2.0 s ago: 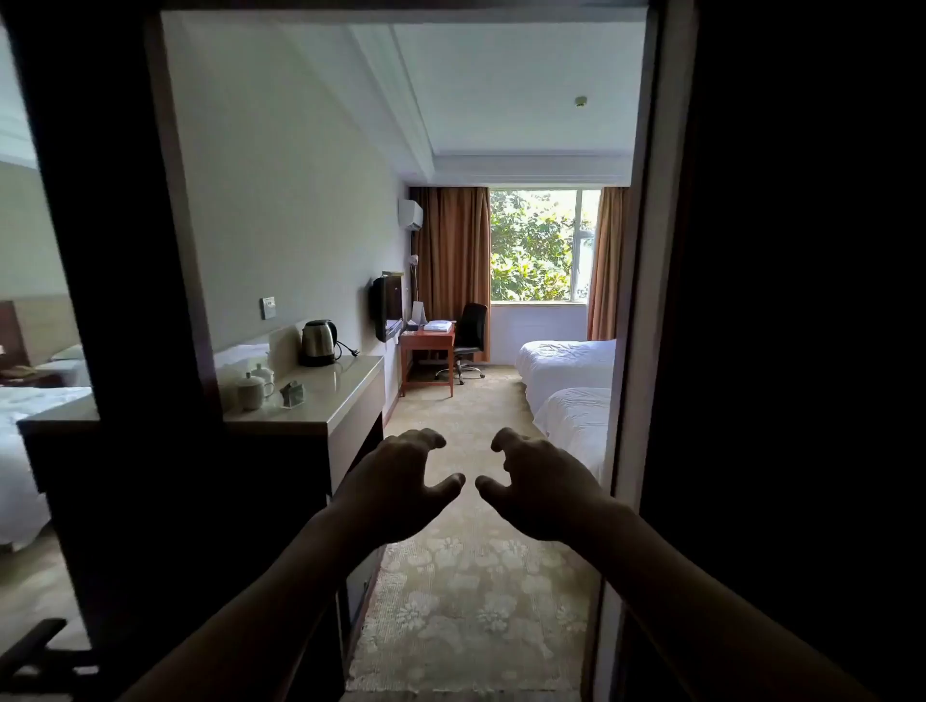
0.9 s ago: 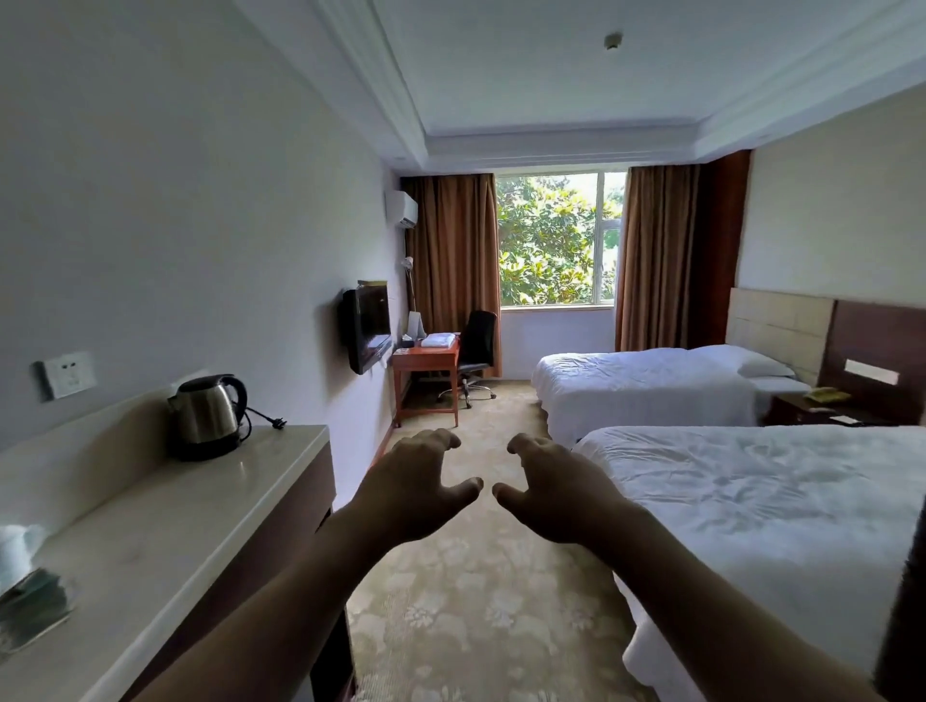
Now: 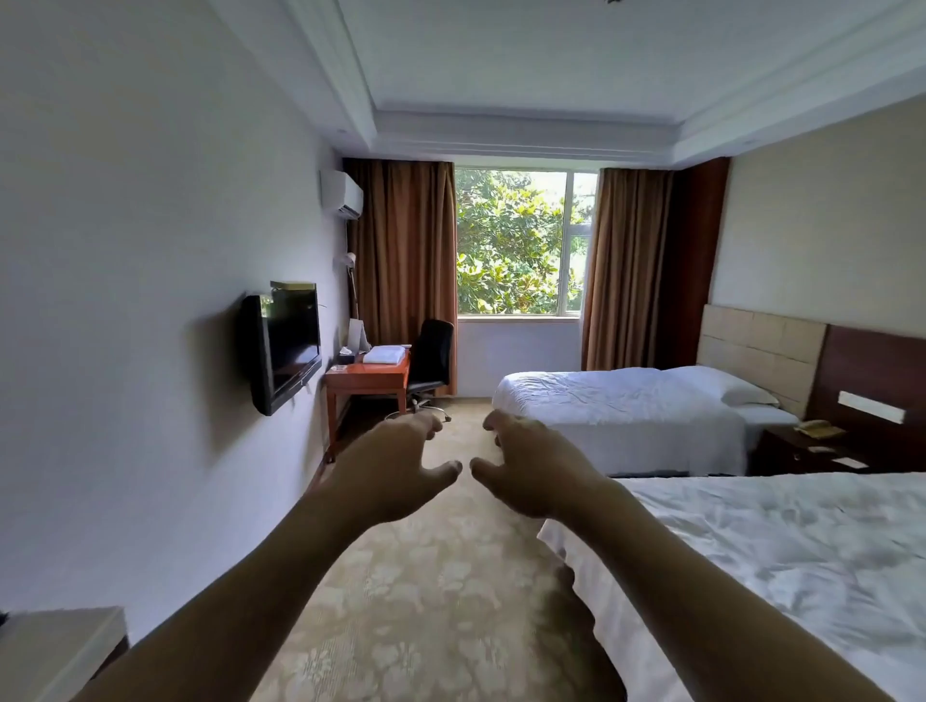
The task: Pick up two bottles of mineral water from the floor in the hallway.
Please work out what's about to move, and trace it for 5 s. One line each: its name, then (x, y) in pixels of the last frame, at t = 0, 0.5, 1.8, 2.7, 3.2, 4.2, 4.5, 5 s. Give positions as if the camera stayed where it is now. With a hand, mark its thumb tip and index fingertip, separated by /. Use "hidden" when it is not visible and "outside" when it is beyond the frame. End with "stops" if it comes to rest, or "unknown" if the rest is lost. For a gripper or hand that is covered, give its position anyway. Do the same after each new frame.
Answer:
left hand: (465, 465)/(445, 422) (459, 380)/(445, 362) (430, 309)/(425, 305) (327, 330)/(312, 328) (454, 350)/(457, 349) (470, 479)/(488, 492) (423, 631)/outside unknown
right hand: (467, 461)/(482, 420) (468, 386)/(480, 365) (437, 313)/(443, 308) (326, 328)/(310, 325) (432, 340)/(414, 338) (440, 478)/(408, 493) (368, 629)/(297, 698) unknown

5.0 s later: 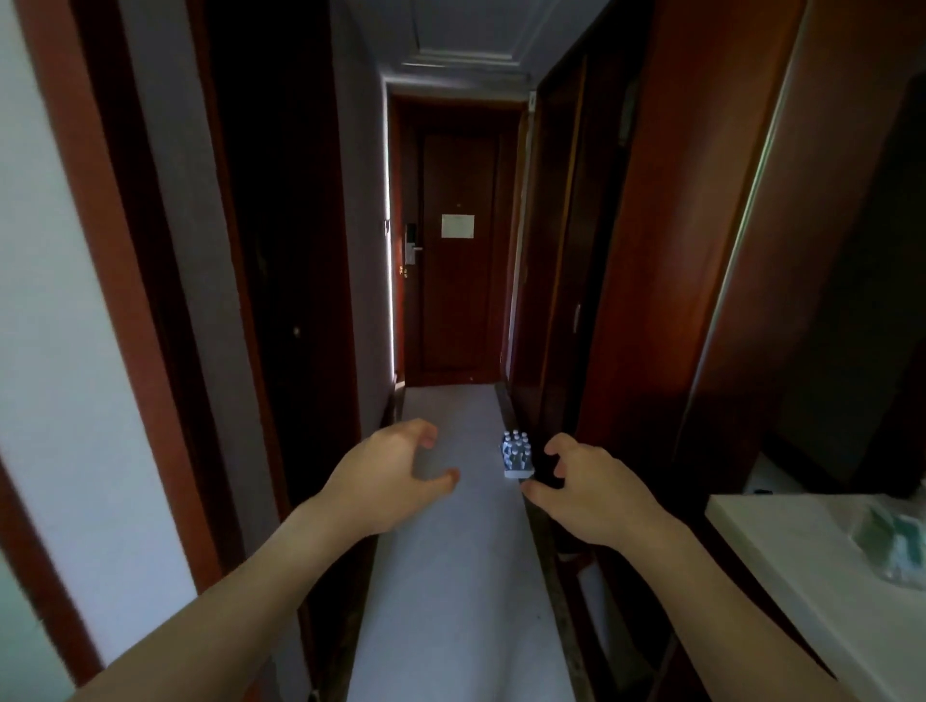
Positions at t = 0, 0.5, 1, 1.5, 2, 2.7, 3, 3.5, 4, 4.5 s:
clear water bottle with white cap: hidden hidden hidden hidden (509, 477) (509, 477) (509, 477) (505, 478) (508, 465) (529, 360)
clear water bottle with white cap: hidden hidden hidden hidden (516, 458) (516, 458) (516, 458) (512, 459) (516, 449) (535, 345)
left hand: (460, 471)/(440, 430) (492, 355)/(482, 339) (503, 307)/(495, 298) (482, 290)/(477, 284) (489, 303)/(487, 299) (511, 342)/(511, 341) (510, 389)/(511, 389) (510, 455)/(512, 449) (512, 442)/(513, 439) (525, 339)/(527, 334)
right hand: (519, 479)/(539, 453) (512, 358)/(525, 349) (515, 308)/(522, 303) (496, 292)/(502, 290) (499, 308)/(505, 309) (522, 346)/(524, 348) (516, 396)/(522, 398) (506, 456)/(516, 455) (508, 447)/(519, 445) (525, 344)/(535, 343)

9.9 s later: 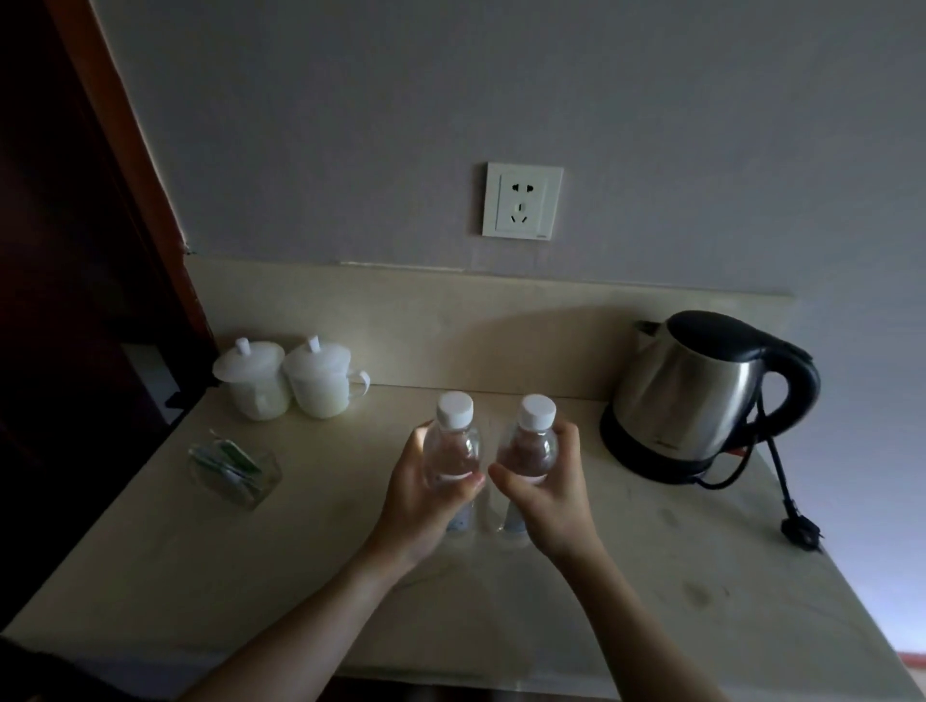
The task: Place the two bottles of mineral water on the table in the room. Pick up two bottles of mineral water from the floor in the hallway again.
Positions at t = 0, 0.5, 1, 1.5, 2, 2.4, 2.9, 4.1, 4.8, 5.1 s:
clear water bottle with white cap: (453, 460) (453, 470) (462, 371) (466, 360) (458, 358) (458, 358) hidden hidden hidden hidden
clear water bottle with white cap: (525, 463) (529, 476) (513, 386) (511, 370) (504, 372) (504, 372) hidden hidden hidden hidden
left hand: (480, 475)/(462, 444) (478, 522)/(450, 476) (479, 414)/(464, 380) (481, 401)/(461, 368) (482, 409)/(447, 377) (76, 461)/(43, 447) unknown
right hand: (495, 471)/(529, 433) (498, 523)/(518, 487) (482, 416)/(514, 409) (481, 400)/(513, 389) (490, 405)/(534, 393) (108, 447)/(117, 423) unknown

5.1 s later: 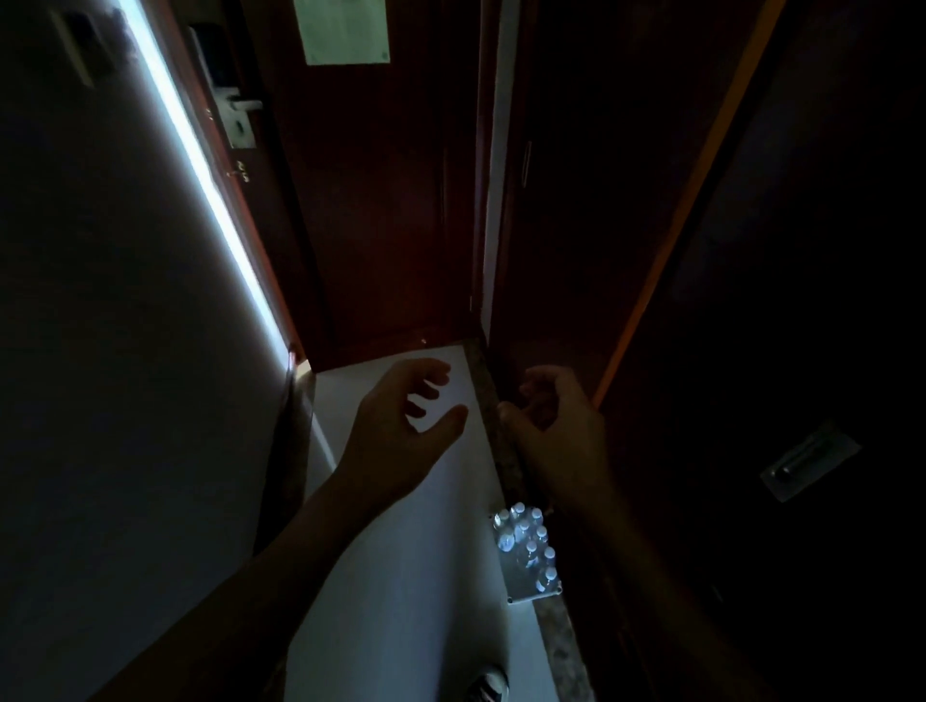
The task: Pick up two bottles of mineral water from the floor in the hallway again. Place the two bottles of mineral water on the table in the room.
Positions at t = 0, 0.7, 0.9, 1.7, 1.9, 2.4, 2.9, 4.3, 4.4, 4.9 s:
clear water bottle with white cap: (508, 546) (508, 546) (508, 546) (508, 534) (513, 500) (546, 281) (564, 32) hidden hidden hidden
clear water bottle with white cap: (532, 550) (532, 550) (532, 550) (527, 546) (537, 513) (582, 294) (630, 57) hidden hidden hidden
left hand: (464, 409)/(452, 371) (519, 460)/(518, 441) (516, 512)/(514, 494) (516, 541)/(510, 523) (522, 512)/(517, 492) (561, 292)/(557, 266) (590, 21)/outside unknown
right hand: (498, 402)/(523, 369) (542, 459)/(553, 453) (525, 517)/(538, 517) (513, 540)/(535, 537) (517, 510)/(539, 508) (562, 300)/(586, 279) (602, 50)/(638, 10) unknown

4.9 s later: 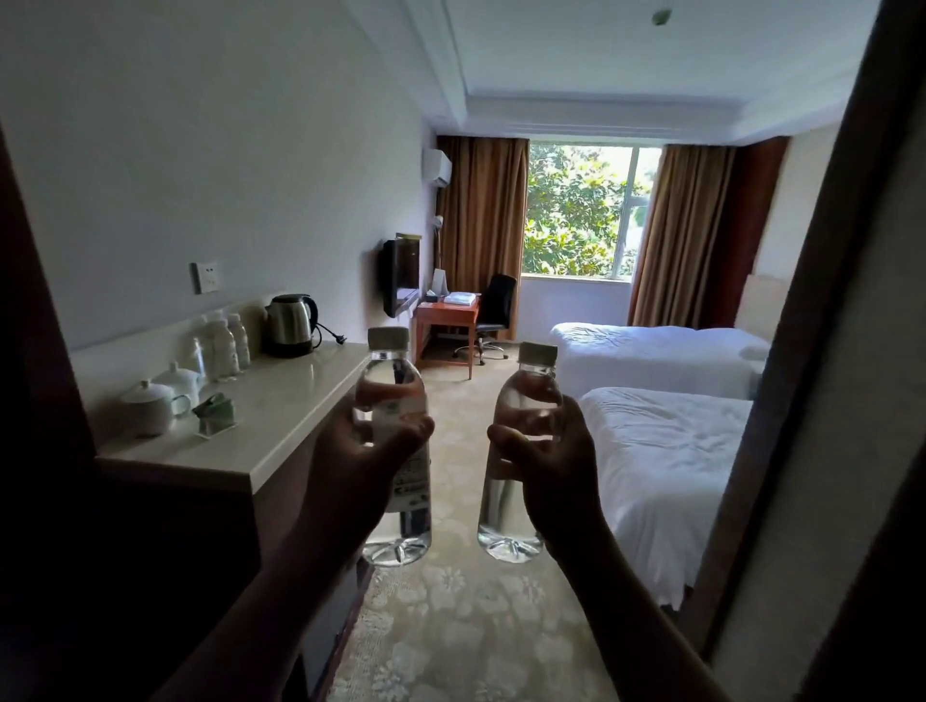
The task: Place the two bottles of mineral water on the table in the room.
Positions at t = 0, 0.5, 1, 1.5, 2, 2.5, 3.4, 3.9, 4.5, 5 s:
clear water bottle with white cap: (394, 449) (412, 326) (420, 308) (358, 300) (295, 316) (278, 361) (263, 368) (206, 366) (193, 366) (195, 365)
clear water bottle with white cap: (522, 454) (472, 332) (462, 310) (387, 295) (313, 313) (300, 342) (290, 353) (257, 340) (246, 341) (245, 340)
left hand: (427, 424)/(416, 398) (436, 318)/(417, 303) (432, 302)/(419, 297) (366, 294)/(355, 288) (311, 316)/(293, 309) (293, 364)/(277, 354) (289, 371)/(272, 373) (231, 377)/(221, 373) (218, 378)/(204, 376) (228, 377)/(197, 378)
right hand: (491, 429)/(519, 383) (458, 321)/(476, 302) (452, 304)/(459, 292) (376, 294)/(379, 282) (305, 317)/(306, 303) (294, 350)/(297, 332) (301, 367)/(297, 358) (264, 356)/(268, 351) (253, 356)/(254, 350) (254, 357)/(254, 351)

